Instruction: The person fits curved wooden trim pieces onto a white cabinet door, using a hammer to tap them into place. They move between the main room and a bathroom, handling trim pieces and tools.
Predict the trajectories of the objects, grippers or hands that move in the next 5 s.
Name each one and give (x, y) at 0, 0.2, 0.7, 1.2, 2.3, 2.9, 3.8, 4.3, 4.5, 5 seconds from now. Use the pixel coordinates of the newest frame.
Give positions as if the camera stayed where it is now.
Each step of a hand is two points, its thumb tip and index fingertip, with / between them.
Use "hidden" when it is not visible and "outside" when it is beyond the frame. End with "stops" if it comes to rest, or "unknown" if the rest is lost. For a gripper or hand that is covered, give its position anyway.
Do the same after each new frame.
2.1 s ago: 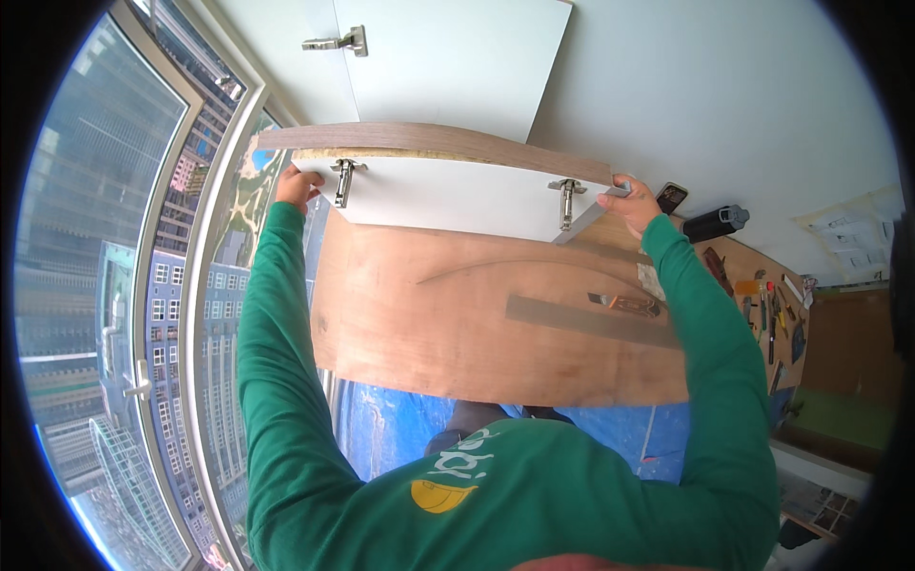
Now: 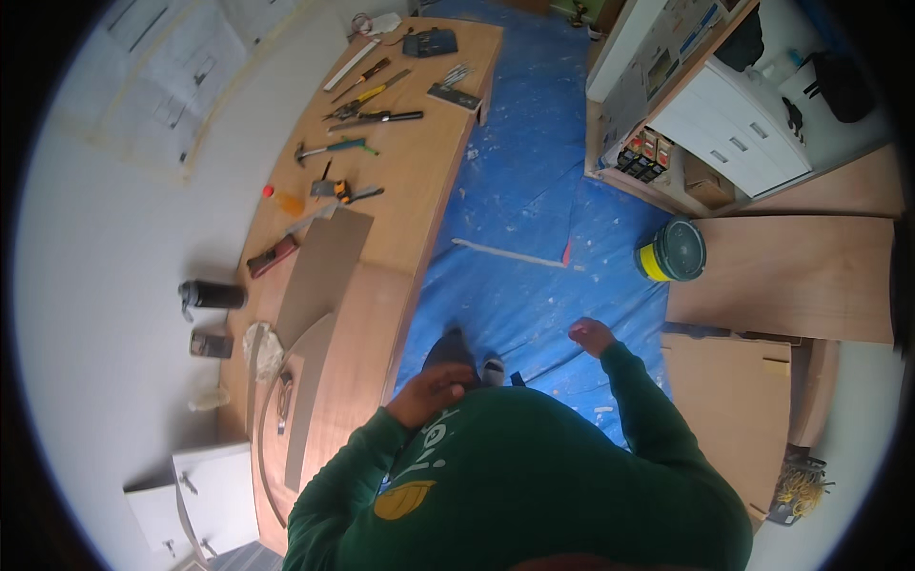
left hand: (454, 387)/(461, 366) (480, 267)/(494, 261) (549, 54)/(545, 68) outside outside outside outside (642, 10)/(640, 10) (648, 18)/(645, 18) (652, 21)/(650, 20)
right hand: (570, 338)/(572, 336) (613, 267)/(615, 271) (625, 264)/(627, 274) (631, 65)/(630, 67) (598, 33)/(596, 36) (609, 23)/(609, 25) (657, 48)/(653, 52) (647, 45)/(646, 49) (647, 47)/(644, 50) (657, 37)/(654, 40)

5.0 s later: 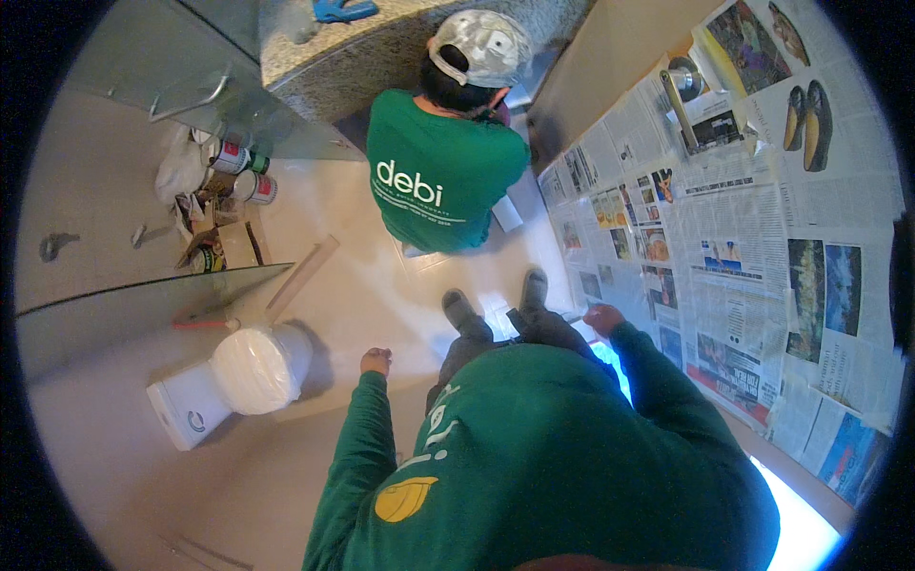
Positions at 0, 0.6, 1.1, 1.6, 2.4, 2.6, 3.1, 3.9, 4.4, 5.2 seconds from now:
short narrow white board: (506, 213) (506, 213) (506, 213) (490, 189) hidden hidden hidden hidden hidden hidden
left hand: (387, 349)/(388, 353) (479, 337)/(475, 336) (500, 357)/(497, 364) (504, 225)/(477, 230) (475, 212)/(470, 216) (471, 210)/(467, 211) (479, 182)/(462, 182) (492, 323)/(486, 323) (488, 330)/(478, 332) (488, 325)/(476, 327)
right hand: (580, 320)/(587, 319) (560, 326)/(566, 324) (536, 294)/(539, 296) (526, 334)/(525, 335) (431, 82)/(436, 74) (434, 95)/(440, 85) (523, 277)/(527, 271) (554, 358)/(563, 353) (549, 354)/(565, 349) (550, 352)/(564, 347)

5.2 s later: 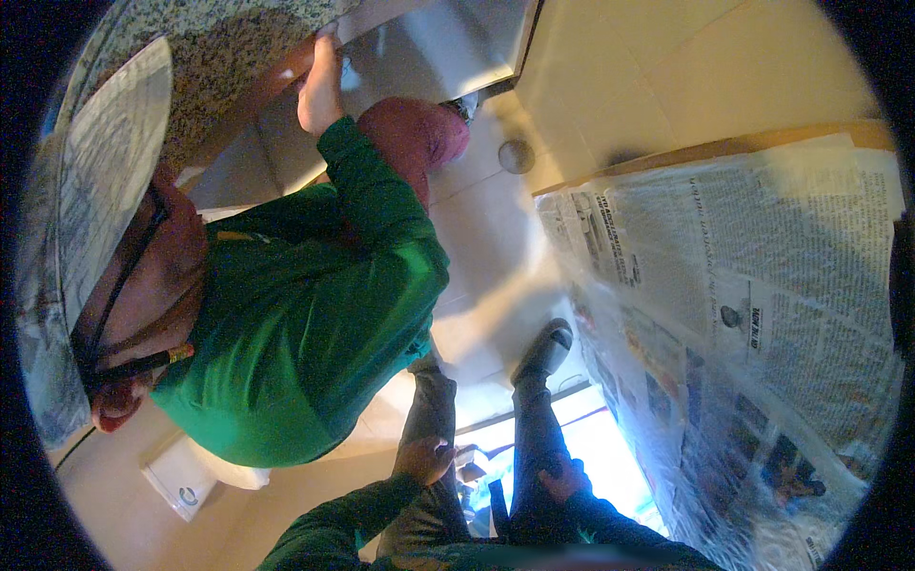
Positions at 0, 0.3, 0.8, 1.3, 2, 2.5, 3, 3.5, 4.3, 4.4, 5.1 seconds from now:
left hand: (453, 452)/(442, 445) (455, 451)/(443, 446) (454, 451)/(444, 445) (459, 449)/(448, 450) (462, 447)/(451, 446) (455, 455)/(448, 440) (358, 453)/(358, 441) (331, 445)/(329, 440) (403, 505)/(418, 495) (399, 498)/(410, 486) (436, 409)/(429, 395)
right hand: (538, 476)/(563, 456) (540, 475)/(562, 456) (539, 475)/(561, 456) (541, 476)/(563, 455) (546, 473)/(563, 451) (551, 465)/(564, 451) (596, 478)/(606, 466) (581, 495)/(584, 487) (611, 510)/(610, 510) (610, 516)/(605, 521) (556, 542)/(552, 538)

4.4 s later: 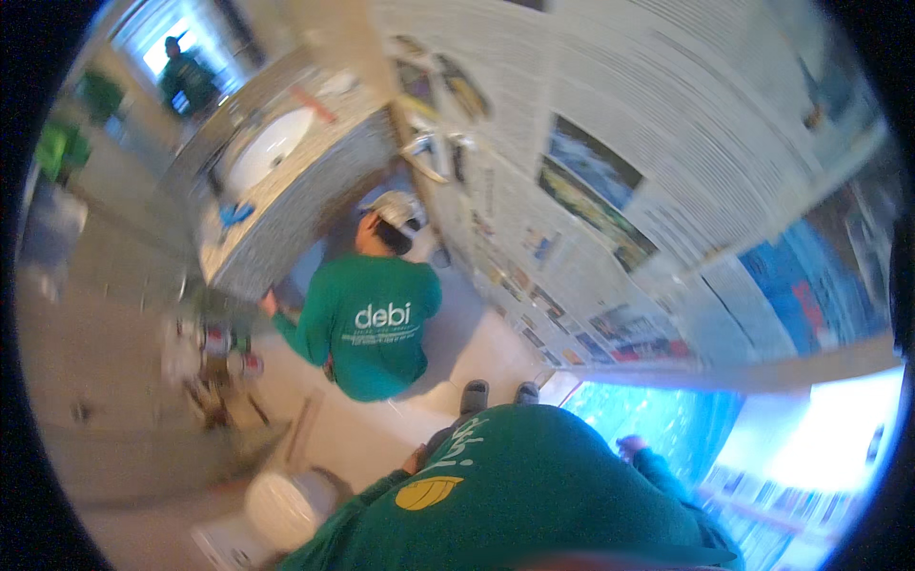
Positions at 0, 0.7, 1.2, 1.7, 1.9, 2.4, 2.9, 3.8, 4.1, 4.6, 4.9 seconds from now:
left hand: (420, 438)/(429, 440) (423, 355)/(421, 361) (453, 355)/(449, 359) (472, 402)/(463, 403) (493, 415)/(483, 416) (534, 409)/(523, 411) (562, 382)/(548, 386) (633, 415)/(614, 419) (649, 408)/(631, 412) (664, 391)/(645, 393) (656, 367)/(650, 363)
right hand: (613, 439)/(615, 449) (568, 468)/(569, 473) (560, 496)/(559, 500) (586, 523)/(581, 527) (600, 525)/(595, 529) (599, 500)/(585, 507) (657, 484)/(652, 489) (679, 492)/(673, 498) (694, 479)/(687, 483) (709, 478)/(705, 483) (747, 452)/(743, 457)

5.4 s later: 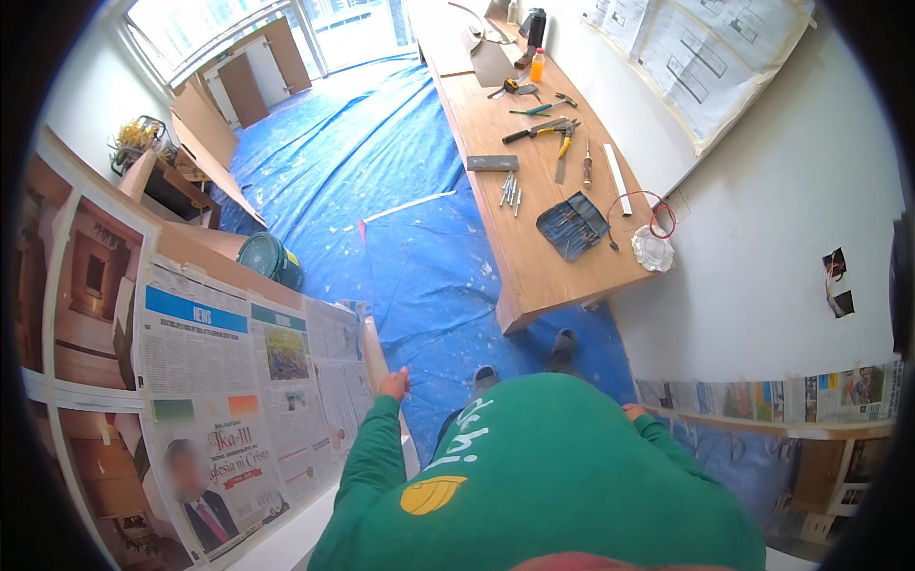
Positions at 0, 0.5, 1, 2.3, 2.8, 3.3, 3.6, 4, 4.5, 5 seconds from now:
left hand: (403, 368)/(407, 384) (426, 441)/(417, 443) (471, 339)/(476, 347) (286, 53)/(289, 52) (280, 175)/(276, 181) (347, 49)/(345, 55) (355, 42)/(350, 48) (380, 28)/(375, 33) outside outside
right hand: (609, 413)/(615, 414) (599, 352)/(601, 351) (598, 355)/(601, 361) (444, 157)/(450, 162) (427, 85)/(432, 90) (429, 64)/(433, 69) (438, 42)/(441, 47) (455, 34)/(457, 38) outside outside

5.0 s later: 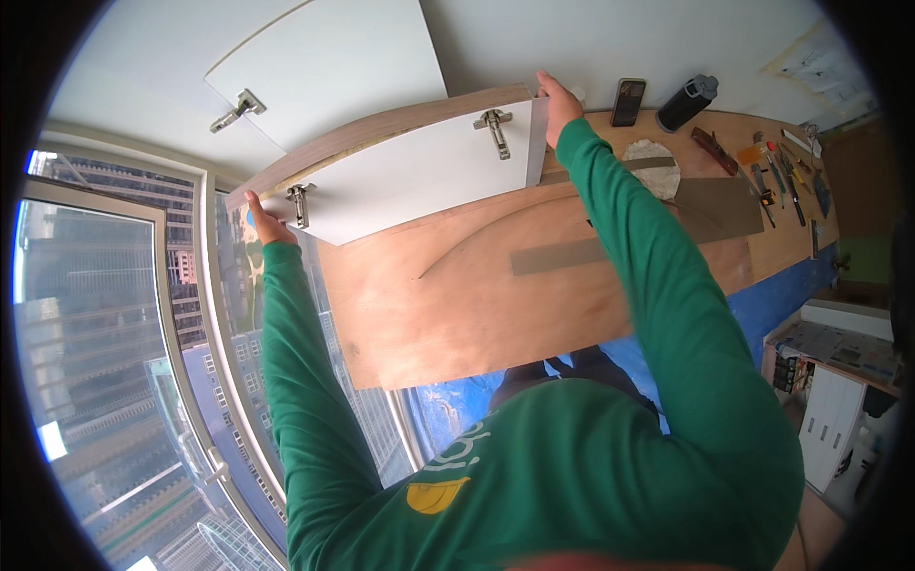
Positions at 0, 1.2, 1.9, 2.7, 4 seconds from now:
white hinged cabinet door with wood edge trim: (407, 171) (513, 355) (513, 350) (505, 349) (507, 342)
left hand: (244, 197)/(260, 193) (304, 387)/(315, 375) (307, 401)/(310, 381) (329, 386)/(334, 369) (400, 363)/(391, 356)
right hand: (539, 71)/(536, 85) (677, 296)/(675, 325) (663, 308)/(654, 320) (654, 301)/(650, 305) (522, 342)/(513, 306)

